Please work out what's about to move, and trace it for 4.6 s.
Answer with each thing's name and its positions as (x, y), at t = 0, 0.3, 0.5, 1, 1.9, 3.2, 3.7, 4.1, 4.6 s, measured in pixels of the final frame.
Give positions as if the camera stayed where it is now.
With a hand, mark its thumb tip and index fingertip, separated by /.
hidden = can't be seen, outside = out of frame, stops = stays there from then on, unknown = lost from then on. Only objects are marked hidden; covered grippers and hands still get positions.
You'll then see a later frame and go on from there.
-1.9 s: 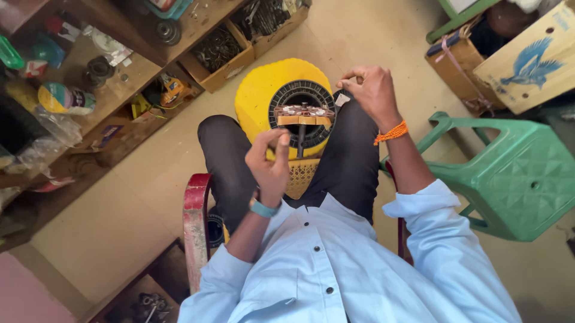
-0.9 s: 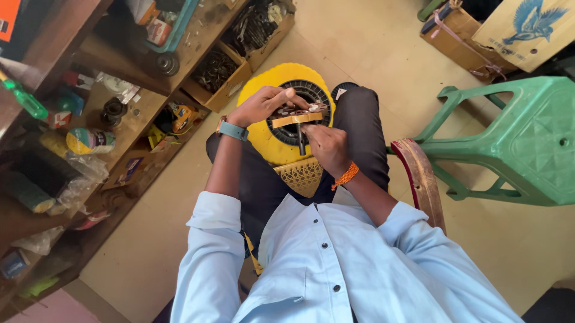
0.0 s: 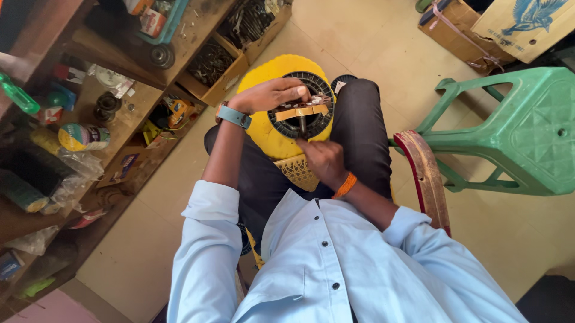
fan motor stator with shaft and copper windings: (302, 109) (304, 107) (307, 106) (311, 102) (305, 105) (290, 106) (296, 99) (288, 109) (278, 103)
left hand: (305, 91)/(306, 101) (309, 114)/(305, 96) (318, 116)/(314, 94) (328, 112)/(329, 100) (313, 116)/(314, 100) (255, 111)/(251, 95) (271, 111)/(277, 107) (261, 109)/(258, 105) (286, 141)/(284, 133)
right hand: (307, 144)/(299, 138) (305, 153)/(299, 145) (303, 153)/(298, 147) (302, 154)/(298, 148) (298, 153)/(294, 147) (292, 144)/(290, 137) (298, 147)/(293, 137) (302, 164)/(299, 158) (282, 128)/(281, 126)

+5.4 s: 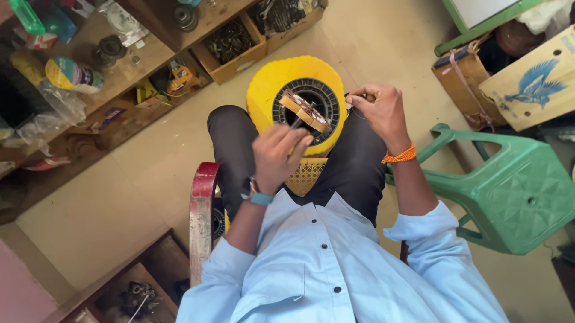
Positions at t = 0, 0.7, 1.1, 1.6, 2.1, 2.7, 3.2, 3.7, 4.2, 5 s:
thin wire-guide tube with copper wire: (356, 97) (333, 145) (314, 143) (293, 141) (330, 89) (360, 129) (342, 139) (322, 150) (364, 109) (307, 159)
left hand: (311, 136)/(306, 132) (312, 85)/(308, 108) (329, 95)/(313, 112) (281, 144)/(297, 138) (299, 119)/(298, 119) (309, 139)/(315, 130) (306, 138)/(307, 131) (305, 143)/(307, 131) (312, 121)/(320, 111) (304, 112)/(303, 104)
right hand: (354, 97)/(353, 95) (322, 142)/(322, 138) (300, 147)/(300, 145) (289, 152)/(289, 150) (325, 88)/(327, 89) (355, 127)/(355, 126) (302, 151)/(302, 147) (315, 150)/(316, 145) (354, 105)/(352, 106) (303, 156)/(307, 156)

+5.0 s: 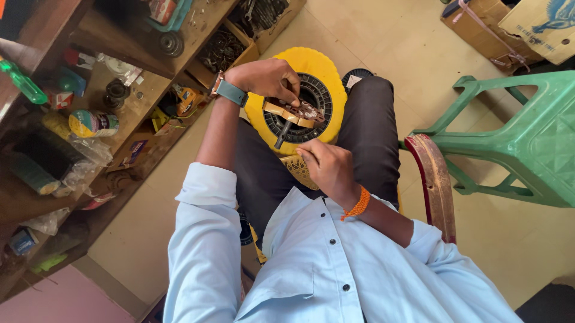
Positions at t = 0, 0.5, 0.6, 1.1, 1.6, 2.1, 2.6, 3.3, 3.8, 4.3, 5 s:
thin wire-guide tube with copper wire: (304, 153) (308, 130) (309, 125) (313, 101) (324, 69) (359, 98) hidden hidden (312, 81) (344, 88) (340, 96)
left hand: (294, 105)/(293, 97) (256, 105)/(266, 103) (268, 145)/(285, 135) (292, 127)/(291, 125) (294, 115)/(292, 116) (302, 117)/(301, 107) (298, 83)/(299, 101) (257, 131)/(269, 124) (297, 117)/(298, 114) (284, 120)/(279, 114) (304, 100)/(297, 100)
right hand: (299, 150)/(303, 149) (284, 150)/(287, 148) (290, 152)/(292, 149) (309, 99)/(313, 101) (315, 70)/(321, 73) (348, 99)/(350, 100) (292, 142)/(295, 142) (294, 151)/(290, 149) (304, 82)/(310, 81) (337, 89)/(340, 89) (294, 143)/(297, 143)

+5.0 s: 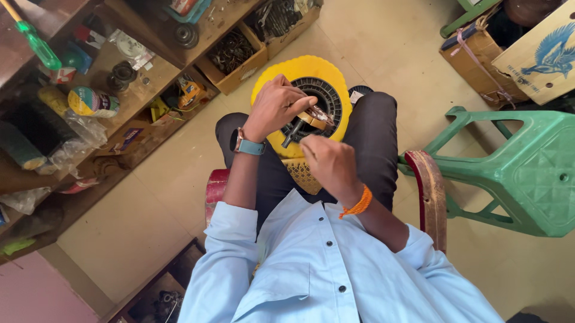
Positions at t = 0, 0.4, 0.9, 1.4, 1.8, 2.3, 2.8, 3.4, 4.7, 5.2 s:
fan motor stator with shaft and copper windings: (309, 115) (309, 113) (307, 113) (306, 112) (307, 110) (308, 110) (310, 111) (308, 115) (300, 107) (306, 110)
thin wire-guide tube with copper wire: (349, 105) (347, 109) (326, 138) (313, 145) (303, 150) (327, 98) (350, 100) (315, 140) (316, 116) (339, 97)
left hand: (316, 104)/(308, 104) (302, 106)/(309, 99) (303, 87)/(307, 104) (290, 76)/(295, 87) (298, 149)/(300, 140) (300, 121)/(297, 122) (311, 133)/(307, 118) (310, 92)/(308, 108) (298, 128)/(296, 126) (302, 121)/(297, 121)
right hand: (302, 143)/(305, 144) (339, 108)/(336, 110) (320, 135)/(322, 132) (297, 147)/(292, 143) (306, 150)/(306, 147) (323, 97)/(324, 97) (343, 100)/(347, 100) (308, 137)/(312, 134) (309, 113)/(313, 114) (331, 97)/(332, 96)

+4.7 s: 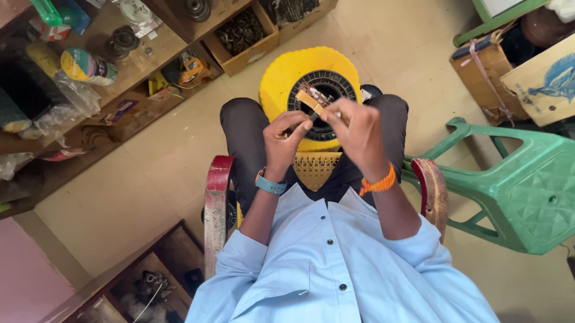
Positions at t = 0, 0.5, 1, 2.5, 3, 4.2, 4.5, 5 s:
fan motor stator with shaft and copper windings: (317, 102) (321, 106) (332, 111) (319, 105) (325, 105) (323, 110) (323, 107) (318, 101)
thin wire-guide tube with copper wire: (332, 114) (354, 97) (365, 113) hidden (350, 95) (328, 134) (329, 129) (331, 121)
left hand: (309, 124)/(308, 121) (314, 116)/(308, 116) (330, 115)/(327, 108) (310, 135)/(309, 130) (321, 112)/(318, 112) (327, 89)/(318, 105) (312, 80)/(313, 79) (310, 127)/(311, 123)
right hand: (325, 110)/(329, 112) (346, 95)/(347, 94) (357, 113)/(359, 112) (314, 129)/(317, 128) (343, 93)/(344, 91) (320, 132)/(323, 128) (309, 137)/(309, 135) (326, 119)/(327, 118)

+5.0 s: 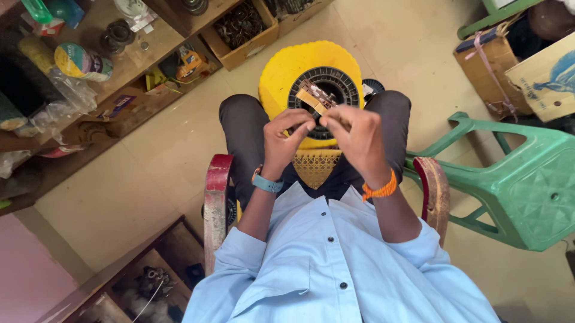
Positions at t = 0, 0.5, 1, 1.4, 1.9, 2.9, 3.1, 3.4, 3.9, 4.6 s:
fan motor stator with shaft and copper windings: (318, 100) (322, 104) (332, 110) (327, 110) (325, 109) (322, 103) (322, 104) (324, 104) (325, 106) (329, 108)
thin wire-guide tube with copper wire: (332, 119) (353, 96) (373, 108) (334, 138) (336, 121) (340, 93) (346, 98) (355, 100) (348, 103) (369, 111)
left hand: (310, 125)/(311, 121) (317, 115)/(311, 113) (329, 115)/(330, 106) (330, 86)/(321, 103) (338, 86)/(326, 98) (316, 113)/(315, 116) (317, 112)/(315, 112) (305, 116)/(302, 110) (319, 123)/(323, 109) (323, 100)/(324, 101)
right hand: (327, 117)/(327, 116) (345, 96)/(347, 94) (364, 106)/(368, 107) (324, 134)/(328, 130) (304, 139)/(305, 134) (333, 92)/(337, 91) (341, 98)/(343, 97) (349, 100)/(351, 101) (343, 101)/(345, 103) (360, 111)/(361, 110)

